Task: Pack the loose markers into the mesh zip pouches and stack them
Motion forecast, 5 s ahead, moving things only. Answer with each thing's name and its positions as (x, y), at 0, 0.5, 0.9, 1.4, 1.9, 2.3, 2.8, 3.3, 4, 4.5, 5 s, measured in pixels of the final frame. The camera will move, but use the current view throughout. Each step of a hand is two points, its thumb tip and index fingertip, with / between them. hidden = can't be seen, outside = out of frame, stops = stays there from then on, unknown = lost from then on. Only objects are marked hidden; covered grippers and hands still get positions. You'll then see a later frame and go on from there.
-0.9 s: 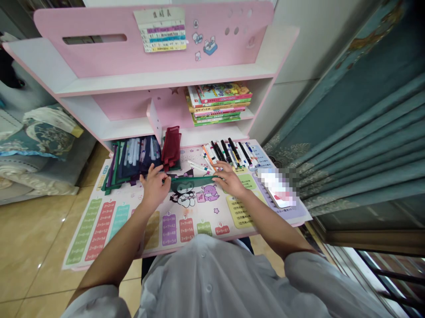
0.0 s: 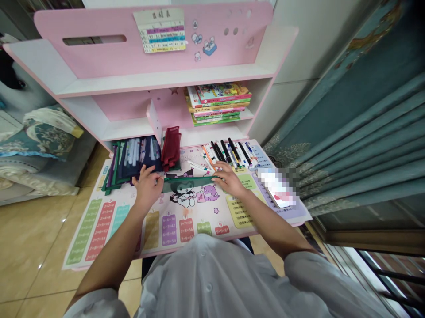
green mesh zip pouch: (188, 184) (187, 184) (186, 184) (185, 184) (181, 209) (184, 200) (186, 202) (187, 199) stops
white marker: (197, 167) (197, 167) (197, 167) (197, 167) (197, 167) (197, 167) (197, 167) (197, 167) (201, 178) (187, 188) hidden
left hand: (161, 177)/(163, 181) (158, 178)/(160, 182) (155, 177)/(157, 181) (153, 178)/(155, 181) (184, 194)/(181, 200) (181, 189)/(182, 195) (178, 194)/(178, 199) (179, 189)/(179, 195) stops
right hand: (212, 179)/(212, 179) (212, 179)/(212, 179) (212, 179)/(212, 179) (212, 180)/(212, 180) (203, 179)/(202, 180) (190, 176)/(195, 168) (191, 181)/(197, 182) (199, 172)/(201, 171) (197, 175)/(201, 179) (185, 191)/(189, 194) (202, 168)/(204, 167)

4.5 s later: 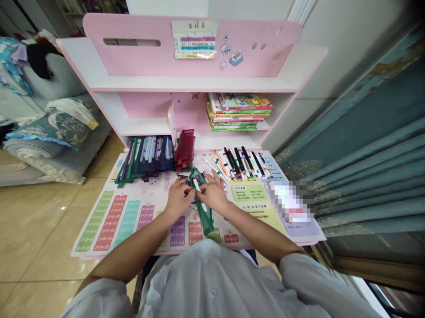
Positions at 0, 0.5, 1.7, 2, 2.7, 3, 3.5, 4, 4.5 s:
white marker: (211, 167) (211, 167) (196, 190) hidden hidden hidden hidden hidden hidden
orange pen: (221, 163) (221, 163) (221, 163) (221, 163) (221, 163) (211, 167) (209, 181) (192, 192) hidden
right hand: (196, 193)/(200, 196) (215, 172)/(216, 172) (196, 197)/(200, 200) (196, 194)/(199, 197) (213, 175)/(215, 175) (214, 178)/(216, 179) (215, 196)/(219, 199) (201, 204)/(202, 207) (209, 184)/(209, 186)

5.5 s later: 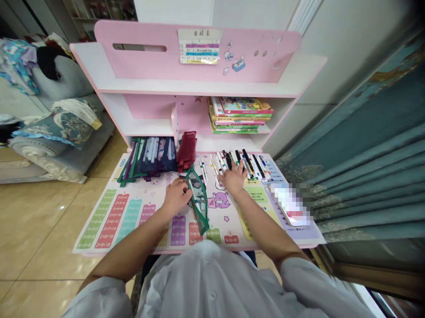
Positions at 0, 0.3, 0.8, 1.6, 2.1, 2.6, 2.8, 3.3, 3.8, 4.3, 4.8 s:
white marker with black band: (220, 162) (218, 165) (210, 170) (201, 183) (204, 187) (198, 191) (194, 189) stops
slim white marker: hidden hidden hidden (210, 164) (210, 164) (210, 164) (210, 164) (210, 164) (210, 164) (211, 163) (203, 174)
right hand: (220, 175)/(224, 176) (220, 176)/(222, 178) (211, 188)/(214, 191) (208, 196)/(212, 198) (211, 201)/(214, 204) (202, 202)/(206, 205) (200, 203)/(203, 206) (219, 175)/(219, 176) (213, 169)/(215, 170) (213, 169)/(215, 169) (205, 187)/(207, 191)

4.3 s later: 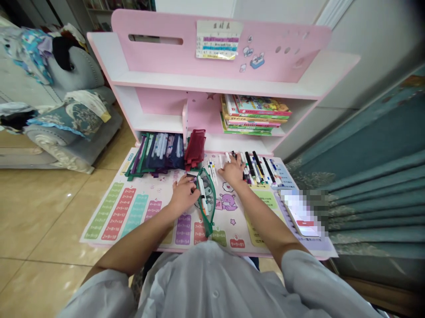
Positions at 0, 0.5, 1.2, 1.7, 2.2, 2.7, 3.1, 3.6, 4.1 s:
slim white marker: (221, 163) (215, 174) (206, 184) (207, 188) hidden hidden hidden hidden hidden
white marker with yellow band: (214, 169) (214, 169) (214, 169) (214, 169) (219, 166) (205, 183) stops
right hand: (220, 169)/(222, 169) (214, 188)/(215, 191) (204, 194)/(206, 193) (215, 175)/(218, 174) (218, 174)/(220, 176) (207, 192)/(207, 190) (204, 194)/(205, 191) (214, 173)/(217, 173) (214, 176)/(217, 173)

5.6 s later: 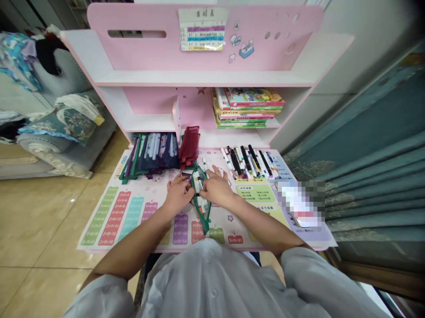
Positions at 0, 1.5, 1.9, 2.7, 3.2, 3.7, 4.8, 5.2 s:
white marker with blue band: (205, 165) (201, 182) hidden hidden hidden hidden hidden hidden
thick white marker: (224, 155) (224, 155) (224, 155) (225, 156) (217, 160) (200, 183) stops
right hand: (201, 190)/(203, 189) (202, 190)/(202, 189) (207, 176)/(209, 178) (229, 165)/(232, 161) (218, 167)/(221, 167) (203, 193)/(205, 188) (228, 168)/(231, 164) (228, 168)/(231, 164)

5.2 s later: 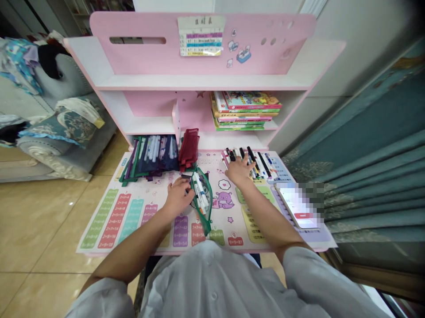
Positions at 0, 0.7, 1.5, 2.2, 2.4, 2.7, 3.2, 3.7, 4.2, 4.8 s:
green mesh zip pouch: (202, 200) (202, 200) (202, 200) (201, 201) (200, 200) (202, 202) (194, 206) (197, 193) (205, 186) (206, 187)
pink and white pen: (224, 161) (226, 159) (212, 178) (200, 187) hidden hidden hidden hidden hidden hidden
left hand: (191, 191)/(192, 195) (191, 191)/(192, 195) (191, 191)/(192, 194) (189, 191)/(194, 191) (187, 191)/(194, 191) (190, 192)/(197, 194) (192, 194)/(199, 195) (190, 181)/(190, 187) (184, 186)/(182, 182) (194, 191)/(193, 191)
right hand: (227, 169)/(231, 165) (226, 169)/(231, 164) (215, 188)/(218, 190) (202, 197)/(204, 196) (210, 188)/(203, 186) (216, 184)/(196, 178) (209, 193)/(204, 190) (223, 181)/(221, 185) (228, 177)/(226, 179) (202, 189)/(204, 190)

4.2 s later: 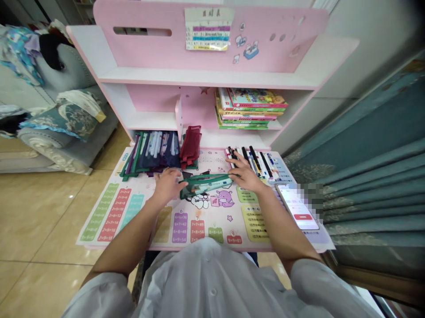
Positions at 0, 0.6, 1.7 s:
left hand: (185, 182)/(183, 179) (195, 188)/(194, 188) (198, 191)/(196, 193)
right hand: (230, 175)/(227, 177) (203, 186)/(205, 188) (203, 189)/(202, 191)

